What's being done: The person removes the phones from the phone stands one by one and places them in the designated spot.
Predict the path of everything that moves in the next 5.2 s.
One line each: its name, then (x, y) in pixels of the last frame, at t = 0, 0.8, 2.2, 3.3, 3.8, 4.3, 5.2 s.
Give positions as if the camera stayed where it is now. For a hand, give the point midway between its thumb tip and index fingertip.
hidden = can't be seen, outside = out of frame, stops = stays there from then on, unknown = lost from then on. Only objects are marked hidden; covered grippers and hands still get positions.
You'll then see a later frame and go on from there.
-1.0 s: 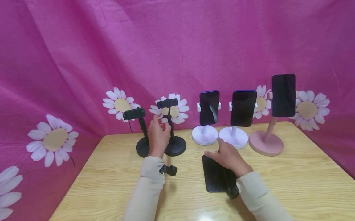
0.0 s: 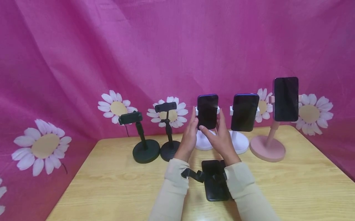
white phone stand: (204, 134) (202, 135) (180, 161) (177, 170) (177, 170) (174, 173) (174, 173)
blue-edged smartphone: (207, 112) (204, 112) (181, 133) (174, 147) (175, 147) stops
left hand: (197, 112) (193, 111) (166, 136) (158, 147) (163, 145) (167, 146) (168, 146)
right hand: (211, 117) (208, 116) (191, 140) (186, 154) (184, 145) (171, 133) (173, 131)

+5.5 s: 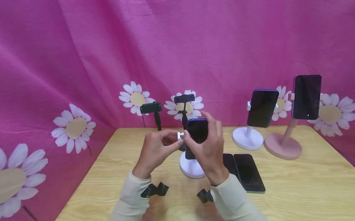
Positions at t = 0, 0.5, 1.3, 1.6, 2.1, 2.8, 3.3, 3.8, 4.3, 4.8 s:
white phone stand: (191, 162) (186, 162) (190, 156) (195, 152) (195, 152) (196, 152) (196, 152) (197, 148) (214, 131) (218, 126)
blue-edged smartphone: (196, 138) (200, 141) (206, 141) (231, 147) (268, 161) (268, 171) (269, 172) (275, 176) stops
left hand: (185, 137) (185, 136) (187, 136) (187, 136) (187, 136) (187, 137) (187, 135) (191, 129) (207, 111) (213, 109)
right hand: (195, 122) (195, 124) (202, 124) (221, 131) (253, 141) (259, 154) (261, 158) (261, 160) stops

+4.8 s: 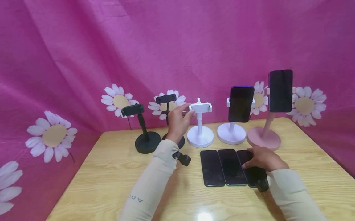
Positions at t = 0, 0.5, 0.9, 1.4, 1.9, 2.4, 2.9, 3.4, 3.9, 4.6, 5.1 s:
white phone stand: (200, 124) (199, 123) (195, 117) stops
white phone stand: (231, 127) (231, 127) (231, 127) (232, 128) (232, 128) (234, 128) (202, 147) (178, 154) (177, 154) (178, 155) (179, 157)
blue-edged smartphone: (241, 104) (241, 104) (241, 104) (240, 104) (241, 103) (242, 98) (202, 117) (176, 129) (175, 130) (175, 135) (176, 136)
left hand: (195, 108) (193, 104) (218, 106) (230, 100) (230, 100) (225, 96) (185, 114) (160, 127) (159, 128) (168, 131) (169, 133)
right hand: (244, 155) (243, 153) (246, 120) (248, 110) (248, 109) (250, 108) (215, 126) (188, 135) (187, 136) (178, 124) (177, 124)

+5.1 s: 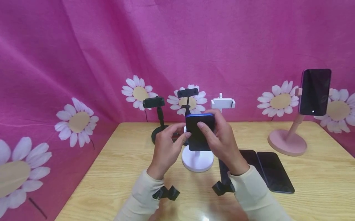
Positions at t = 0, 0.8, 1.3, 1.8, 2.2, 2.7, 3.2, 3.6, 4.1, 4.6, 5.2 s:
white phone stand: (197, 153) (198, 155) (199, 160) (198, 157) (197, 162) (195, 148) (197, 145) stops
blue-edged smartphone: (200, 133) (201, 133) (202, 136) (196, 137) (193, 143) (212, 154) (243, 181) (250, 198) (252, 208) stops
right hand: (201, 119) (204, 119) (206, 121) (200, 124) (195, 131) (212, 139) (241, 160) (248, 173) (246, 194) (245, 196) (246, 203)

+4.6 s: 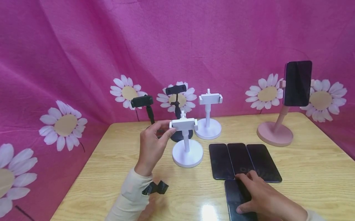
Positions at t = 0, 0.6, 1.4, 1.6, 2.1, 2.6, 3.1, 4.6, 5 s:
white phone stand: (186, 141) (187, 141) (186, 142) (186, 142) (186, 142) (187, 142) (186, 142) (163, 143) (162, 141)
left hand: (176, 125) (177, 125) (176, 125) (176, 125) (177, 124) (177, 125) (176, 126) (148, 127) (146, 127)

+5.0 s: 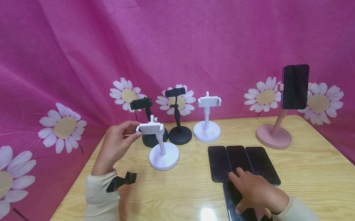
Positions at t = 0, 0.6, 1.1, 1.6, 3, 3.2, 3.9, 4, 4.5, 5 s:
pink phone stand: (279, 122) (279, 122) (279, 122) (281, 121) (273, 118) (257, 125) (208, 156) (203, 159) (190, 171) (189, 171)
purple-edged smartphone: (295, 87) (295, 87) (295, 87) (296, 87) (287, 78) (272, 82) (214, 116) (208, 120) (189, 134) (190, 133)
left hand: (145, 129) (186, 121) (262, 101) (273, 85) (261, 80) (245, 85) (190, 120) (183, 124) (166, 138) (166, 136)
right hand: (234, 194) (235, 164) (292, 107) (306, 92) (296, 89) (283, 95) (232, 127) (226, 131) (209, 143) (209, 144)

